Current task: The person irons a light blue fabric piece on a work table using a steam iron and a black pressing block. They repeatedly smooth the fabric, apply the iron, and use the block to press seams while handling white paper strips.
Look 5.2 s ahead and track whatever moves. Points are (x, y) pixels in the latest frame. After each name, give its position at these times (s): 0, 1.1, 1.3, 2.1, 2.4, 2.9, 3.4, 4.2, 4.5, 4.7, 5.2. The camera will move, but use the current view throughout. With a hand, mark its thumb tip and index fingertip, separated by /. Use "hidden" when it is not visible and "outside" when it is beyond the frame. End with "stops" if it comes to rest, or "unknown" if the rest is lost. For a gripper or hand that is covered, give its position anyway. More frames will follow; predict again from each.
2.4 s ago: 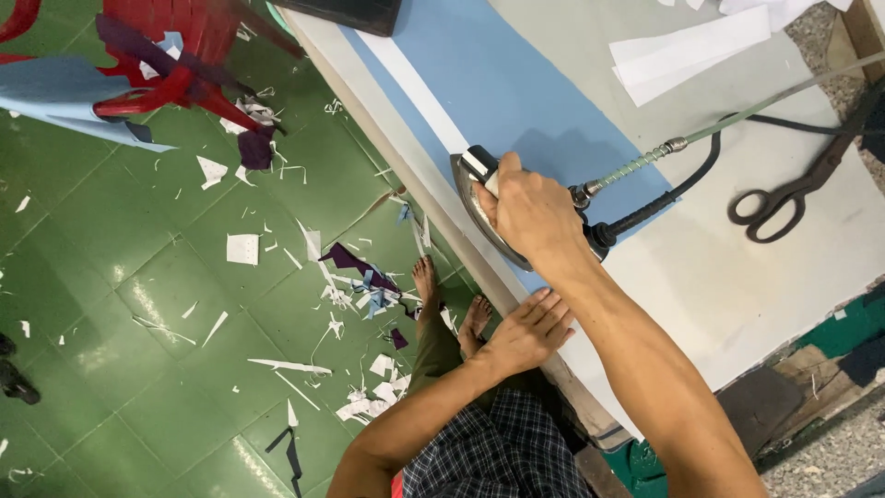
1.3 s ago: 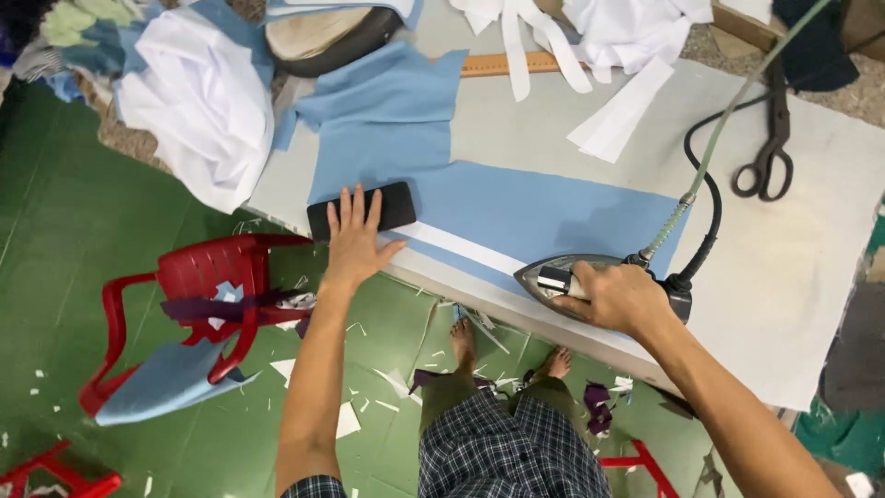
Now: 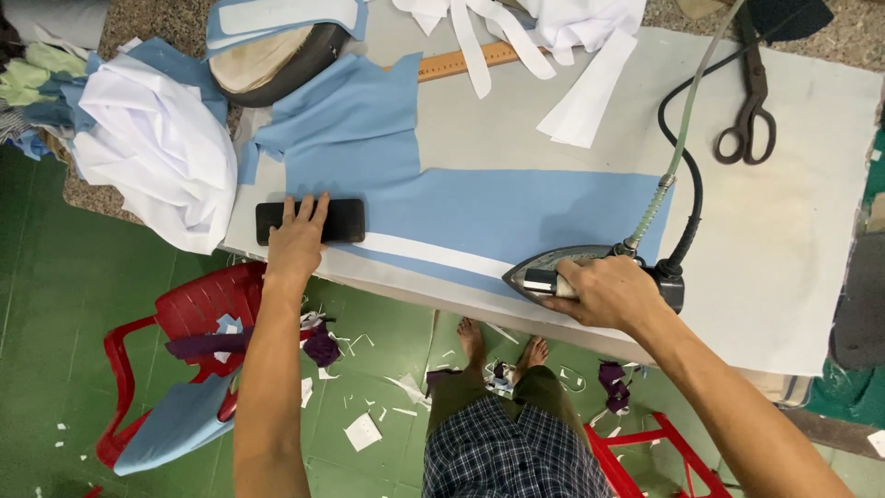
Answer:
steam iron: (588, 281) (645, 304) (640, 303) (589, 294) (535, 281) (527, 278) (505, 267) (475, 262) (479, 261) stops
black pressing block: (310, 221) (498, 280) (472, 272) (550, 373) (627, 343) (639, 319) (630, 316) (633, 310) (607, 297) (599, 301) (593, 304)
left hand: (320, 248)/(325, 198) (493, 302)/(509, 252) (469, 295)/(483, 246) (570, 394)/(542, 357) (650, 350)/(660, 320) (647, 334)/(684, 310) (660, 348)/(670, 305) (656, 333)/(663, 299) (616, 313)/(629, 288) (627, 323)/(623, 293) (626, 331)/(627, 283)
right hand: (551, 305)/(572, 286) (601, 315)/(623, 299) (599, 315)/(622, 298) (558, 309)/(573, 280) (501, 290)/(519, 261) (492, 289)/(514, 263) (474, 273)/(498, 252) (442, 267)/(468, 247) stops

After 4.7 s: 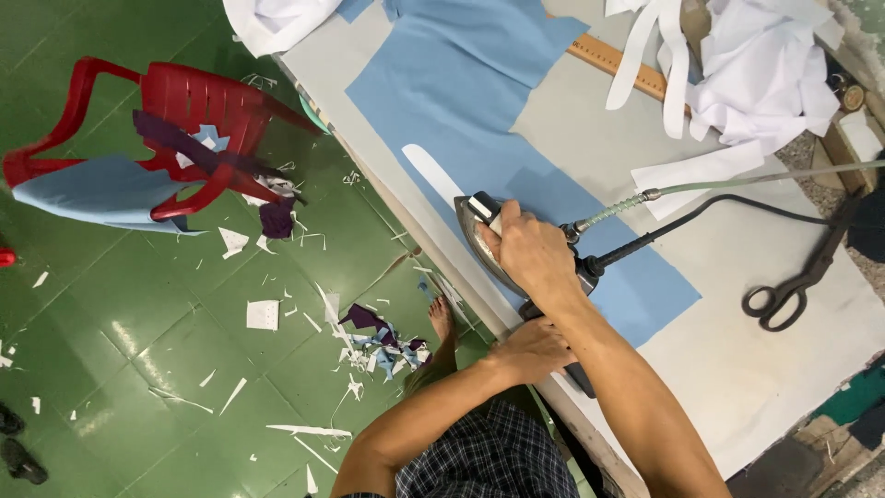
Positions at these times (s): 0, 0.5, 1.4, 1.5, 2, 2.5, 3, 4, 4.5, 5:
steam iron: (512, 249) (511, 249) (465, 199) (462, 194) (460, 188) (461, 173) (465, 180) (431, 155) stops
black pressing block: (563, 347) (567, 346) (545, 311) (544, 310) (540, 305) (538, 291) (538, 291) (538, 291) (533, 299) (522, 280)
left hand: (570, 379)/(584, 354) (574, 386)/(607, 350) (546, 338)/(574, 316) (547, 336)/(576, 316) (548, 324)/(564, 314) (375, 158)/(371, 142) (376, 123)/(384, 97) (507, 303)/(506, 280) (544, 306)/(554, 315) (537, 308)/(558, 287)
right hand: (479, 230)/(510, 226) (476, 231)/(510, 226) (433, 181)/(466, 179) (430, 177)/(463, 173) (426, 170)/(455, 146) (488, 215)/(464, 188) (434, 178)/(459, 147) (397, 137)/(425, 127) (396, 131)/(428, 128) (392, 131)/(428, 122)

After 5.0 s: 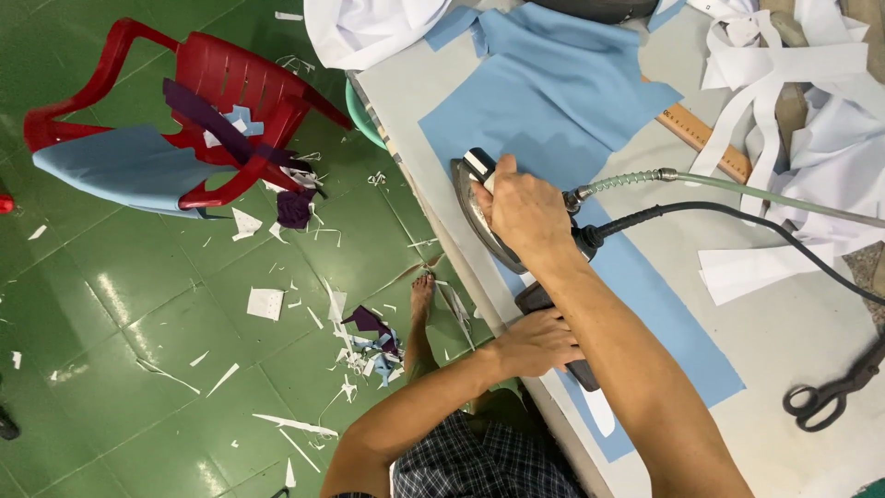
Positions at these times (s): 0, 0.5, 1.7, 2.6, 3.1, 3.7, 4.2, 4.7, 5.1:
steam iron: (506, 216) (505, 215) (570, 313) (617, 397) (611, 392) (586, 314) (572, 302) (638, 413) (646, 435)
black pressing block: (559, 336) (561, 333) (469, 178) (477, 185) (518, 262) (452, 156) (469, 182) (535, 283) (543, 302)
left hand: (570, 367)/(596, 352) (568, 369)/(608, 348) (464, 216)/(512, 194) (456, 215)/(507, 181) (490, 289)/(547, 268) (435, 194)/(484, 161) (449, 212)/(502, 186) (513, 300)/(564, 287) (518, 314)/(570, 304)
right hand: (472, 189)/(509, 182) (470, 188)/(507, 182) (521, 301)/(552, 297) (635, 463)/(641, 426) (602, 423)/(627, 395) (549, 300)/(573, 279) (524, 290)/(555, 281) (598, 405)/(624, 395) (608, 422)/(633, 415)

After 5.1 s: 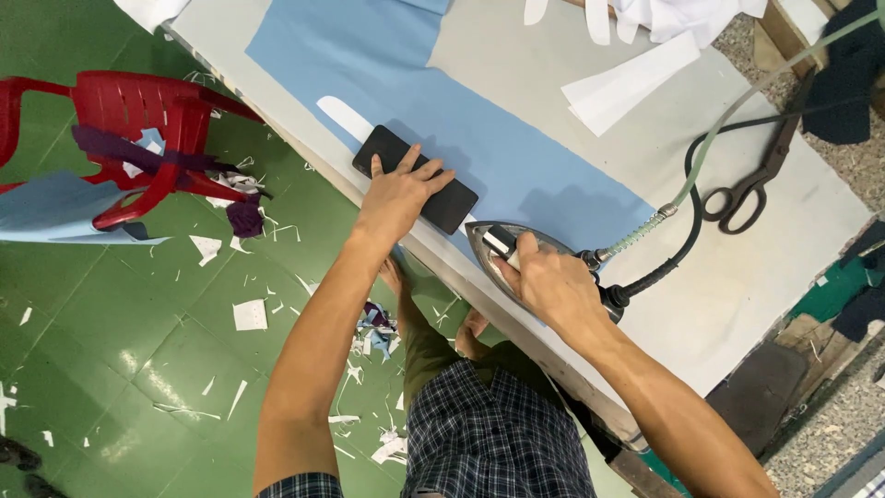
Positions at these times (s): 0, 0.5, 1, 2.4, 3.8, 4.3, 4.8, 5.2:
steam iron: (539, 268) (541, 269) (539, 272) (688, 338) (456, 178) (462, 190) (637, 296) (689, 308)
black pressing block: (415, 180) (351, 116) (335, 88) (546, 297) (314, 94) (336, 108) (493, 244) (516, 228)
left hand: (403, 204)/(450, 178) (347, 154)/(387, 106) (338, 126)/(372, 78) (539, 324)/(585, 307) (319, 123)/(342, 71) (336, 141)/(370, 92) (492, 286)/(529, 252) (515, 263)/(553, 234)
right hand: (497, 267)/(527, 256) (501, 262)/(528, 252) (494, 263)/(526, 254) (702, 386)/(730, 358) (399, 168)/(434, 154) (416, 184)/(442, 160) (635, 284)/(674, 275) (706, 291)/(741, 287)

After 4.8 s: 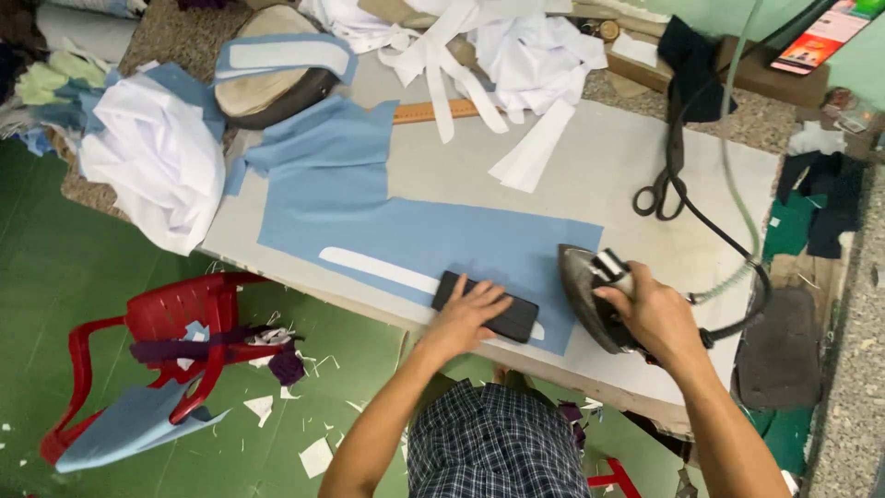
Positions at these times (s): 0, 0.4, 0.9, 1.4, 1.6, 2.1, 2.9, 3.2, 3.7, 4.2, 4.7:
steam iron: (615, 302) (668, 292) stops
black pressing block: (485, 307) (499, 286) (398, 162) stops
long white paper strip: (434, 76) (434, 76) (434, 76) (434, 76) (408, 68) (445, 312) (410, 303) (422, 285) stops
left hand: (496, 341)/(513, 302) (508, 315)/(527, 281) (418, 172)/(388, 134) (327, 234)/(320, 211) (356, 228)/(362, 210) (402, 248)/(420, 248) (321, 265)/(323, 267) (327, 254)/(313, 237) (390, 275)/(390, 245) (418, 336)/(418, 296) (323, 247)/(300, 222)
right hand: (600, 294)/(629, 274) (663, 275)/(693, 260) (534, 223)/(547, 211) (437, 133)/(452, 138) (422, 135)/(440, 133) (477, 392)/(489, 375) (519, 347)/(523, 353) (522, 324)/(542, 314) (479, 337)/(499, 311) stops

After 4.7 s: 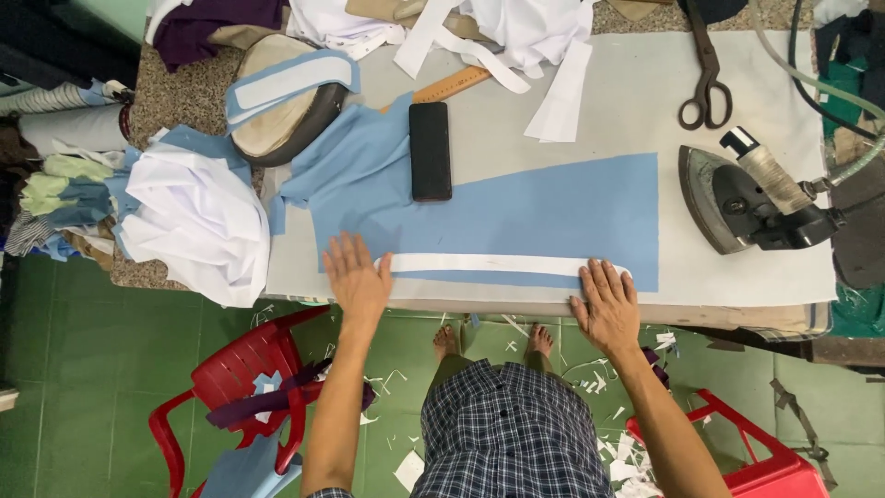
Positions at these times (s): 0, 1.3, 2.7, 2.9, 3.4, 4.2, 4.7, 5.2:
left hand: (390, 254)/(358, 237) (478, 292)/(466, 259) (476, 287)/(465, 257) (477, 287)/(464, 261) (475, 287)/(466, 259) (444, 291)/(424, 259) (408, 322)/(450, 310) (593, 284)/(575, 262)
right hand: (571, 295)/(579, 267) (504, 233)/(502, 225) (493, 227)/(482, 216) (436, 263)/(439, 247) (513, 233)/(516, 206) (586, 299)/(613, 273) (758, 183)/(783, 162) (751, 171)/(754, 167)

